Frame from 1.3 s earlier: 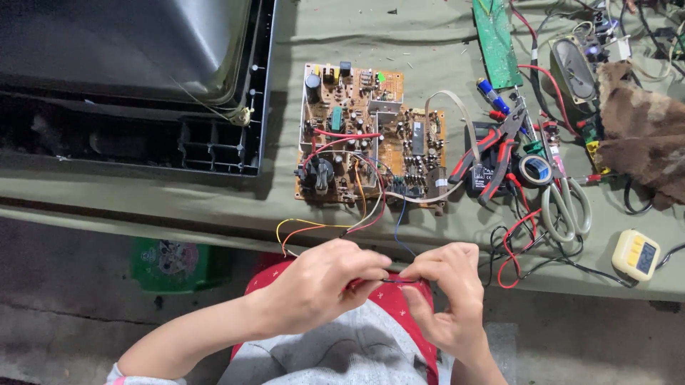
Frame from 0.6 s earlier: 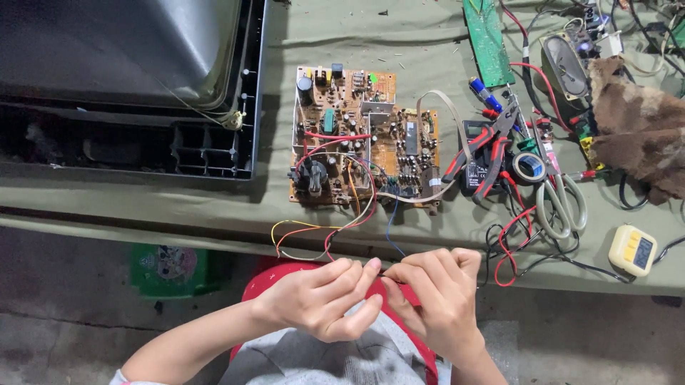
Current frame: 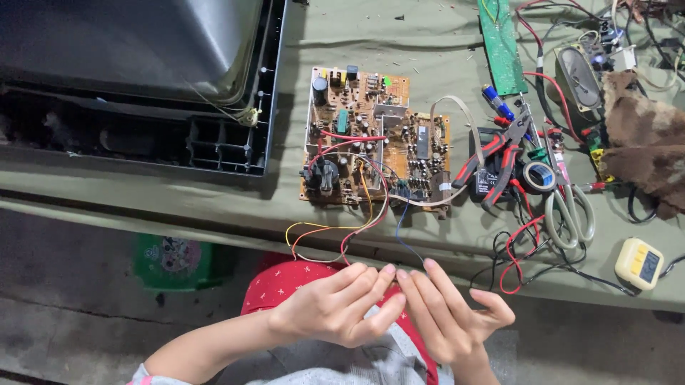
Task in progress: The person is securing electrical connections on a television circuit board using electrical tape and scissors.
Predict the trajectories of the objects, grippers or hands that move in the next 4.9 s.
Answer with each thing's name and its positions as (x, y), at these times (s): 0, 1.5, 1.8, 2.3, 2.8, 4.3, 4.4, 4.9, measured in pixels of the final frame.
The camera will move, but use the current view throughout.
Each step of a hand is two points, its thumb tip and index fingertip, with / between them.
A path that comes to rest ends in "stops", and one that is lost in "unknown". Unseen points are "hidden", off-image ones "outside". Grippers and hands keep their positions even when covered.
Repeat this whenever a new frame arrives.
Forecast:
red lighter: (559, 152) (559, 152) (559, 152) (559, 155) (487, 246) (409, 267) (412, 267) (406, 262)
spliced red and blue wire: (394, 278) (374, 270) (390, 279) (385, 269) (403, 244) (410, 250) stops
left hand: (391, 308)/(396, 296) (356, 280)/(365, 269) (376, 283)/(383, 278) (381, 275)/(388, 267) (385, 269)/(390, 267) (378, 268)/(369, 249) stops
right hand: (409, 292)/(398, 280) (529, 218)/(532, 204) (582, 167)/(588, 167) (567, 157)/(574, 159) (505, 240)/(473, 239) (411, 251)/(399, 292) (411, 250)/(399, 286) (412, 250)/(394, 283)

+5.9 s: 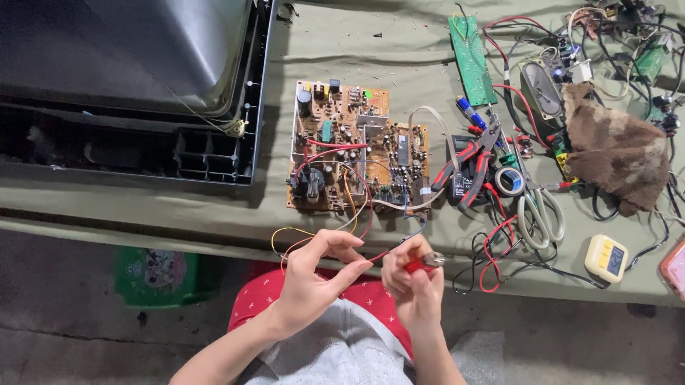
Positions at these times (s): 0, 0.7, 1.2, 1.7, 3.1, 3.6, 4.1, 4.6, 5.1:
red lighter: (424, 263) (433, 255) (435, 254) (438, 251) (440, 253) (445, 256) (442, 259) (431, 264) (405, 264)
spliced red and blue wire: (396, 245) (404, 253) (407, 254) (409, 252) (405, 250) (410, 253) (403, 255) (407, 259) (406, 240)
left hand: (367, 266)/(358, 245) (374, 273)/(366, 251) (375, 273)/(368, 253) (376, 276)/(368, 253) (375, 272)/(369, 270) (376, 273)/(373, 275) (376, 264)/(374, 263) (374, 263)/(377, 261) (368, 262)/(361, 253)
right hand: (402, 257)/(397, 257) (406, 255)/(410, 256) (405, 254)/(416, 257) (411, 253)/(408, 248) (412, 251)/(403, 239) (412, 254)/(411, 252) (413, 254)/(407, 248) (394, 262)/(397, 265) (420, 248)/(385, 265)

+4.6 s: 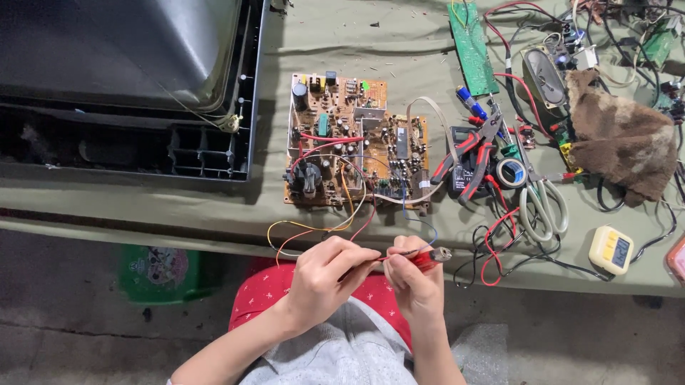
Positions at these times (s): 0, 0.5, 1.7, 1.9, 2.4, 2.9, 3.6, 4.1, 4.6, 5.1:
red lighter: (429, 259) (403, 259) (406, 254) (400, 257) (433, 258) (446, 258) (444, 260) (417, 252) (408, 264) (402, 263)
spliced red and blue wire: (405, 253) (404, 234) (412, 250) (409, 248) (407, 243) (415, 255) (414, 248) (407, 240) (418, 245) (417, 254)
left hand: (371, 258)/(374, 256) (364, 257)/(357, 248) (375, 269)/(366, 255) (373, 266)/(362, 252) (370, 265)/(359, 249) (377, 271)/(371, 259) (380, 269)/(371, 256) (372, 264)/(359, 245) (375, 268)/(362, 247) (380, 274)/(367, 250)
right hand: (392, 257)/(395, 260) (418, 242)/(383, 260) (418, 247)/(396, 261) (413, 252)/(393, 265) (431, 258)/(406, 242) (416, 253)/(422, 260) (414, 253)/(408, 247) (430, 246)/(390, 246) (420, 248)/(389, 259) (413, 250)/(384, 249)

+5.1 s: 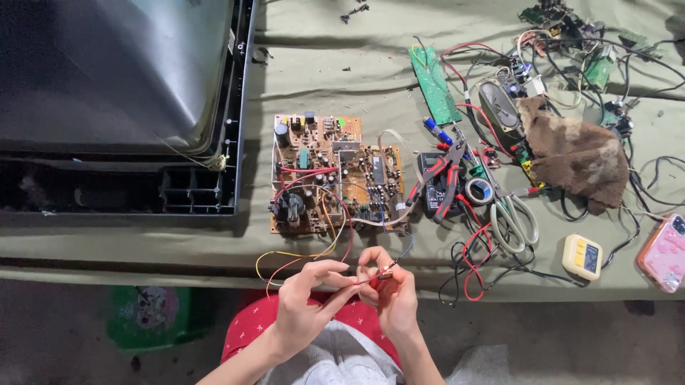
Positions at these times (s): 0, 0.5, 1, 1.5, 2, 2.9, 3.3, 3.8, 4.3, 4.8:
red lighter: (380, 278) (397, 267) (425, 272) (433, 275) (399, 271) (381, 275) (383, 272) (380, 275) (427, 268) (414, 273)
left hand: (357, 288)/(343, 266) (359, 287)/(344, 266) (362, 286)/(350, 266) (362, 280)/(362, 274) (353, 276)/(355, 274) (353, 279)/(356, 274) (357, 280)/(359, 277) (347, 276)/(348, 273) (357, 281)/(359, 278) (355, 282)/(357, 278)
right hand: (389, 265)/(363, 267) (411, 250)/(375, 254) (401, 265)/(393, 261) (404, 265)/(403, 268) (395, 266)/(370, 258) (388, 267)/(363, 269) (392, 263)/(366, 262) (396, 265)/(358, 261) (396, 262)/(405, 267) (392, 270)/(377, 255)

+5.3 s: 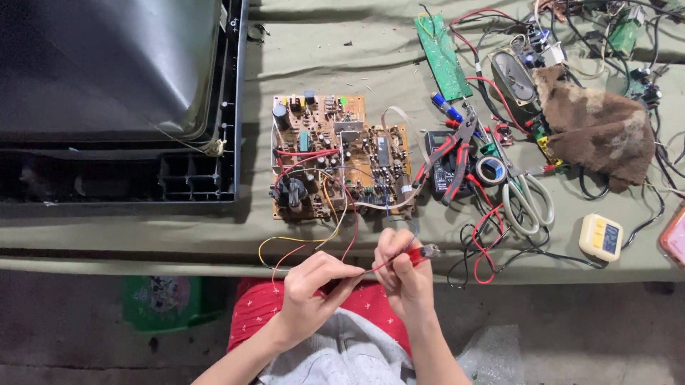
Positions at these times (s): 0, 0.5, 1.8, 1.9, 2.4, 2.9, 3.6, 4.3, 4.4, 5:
red lighter: (421, 255) (429, 260) (385, 263) (387, 261) (393, 259) (386, 257) (433, 262) (400, 275) (399, 276) (406, 272)
spliced red and blue wire: (396, 256) (396, 251) (387, 250) (387, 251) (388, 251) (386, 246) (392, 260) (357, 273) stops
left hand: (358, 276)/(359, 273) (354, 273)/(356, 270) (347, 272)/(351, 264) (348, 273)/(352, 266) (350, 272)/(354, 265) (348, 270)/(350, 261) (357, 279)/(361, 269) (347, 279)/(348, 282) (349, 280)/(349, 283) (346, 273)/(348, 272)
right hand: (402, 259)/(390, 255) (401, 253)/(389, 256) (394, 250)/(363, 255) (397, 246)/(365, 253) (398, 251)/(368, 248) (396, 243)/(365, 244) (395, 254)/(409, 265) (363, 271)/(360, 270) (364, 271)/(360, 272) (366, 269)/(364, 264)

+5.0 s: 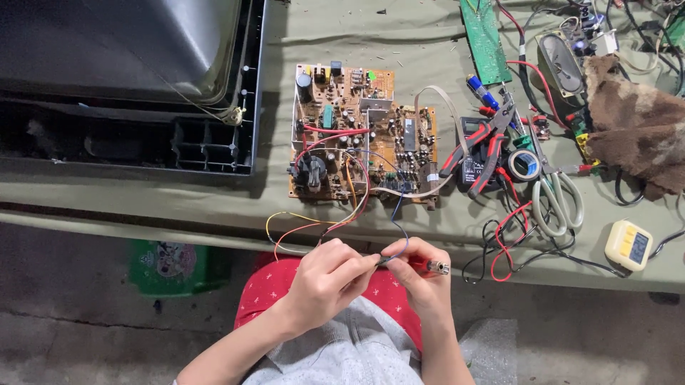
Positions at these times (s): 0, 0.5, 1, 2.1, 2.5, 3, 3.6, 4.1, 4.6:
red lighter: (432, 267) (424, 274) (435, 273) (415, 278) (426, 273) (464, 278) (408, 312) (395, 288) (432, 324)
spliced red and blue wire: (384, 260) (378, 256) (379, 255) (383, 271) (384, 267) (379, 272) (356, 274) (368, 272) (398, 271)
yellow, orange and grey wires: (274, 220) (274, 220) (274, 220) (274, 220) (274, 220) (292, 223) (315, 258) (327, 282) (311, 250)
left hand: (370, 263)/(373, 262) (366, 260)/(371, 250) (366, 253)/(352, 268) (375, 274)/(360, 285) (370, 287)/(371, 265) (266, 235)/(283, 219) (299, 268)/(303, 258) (312, 300)/(313, 302) (300, 254)/(299, 260)
right hand: (390, 260)/(386, 254) (386, 254)/(384, 256) (396, 251)/(390, 252) (382, 270)/(400, 282) (394, 264)/(405, 276) (456, 247)/(451, 242) (368, 289)/(351, 275) (362, 278)/(347, 280) (427, 284)/(459, 276)

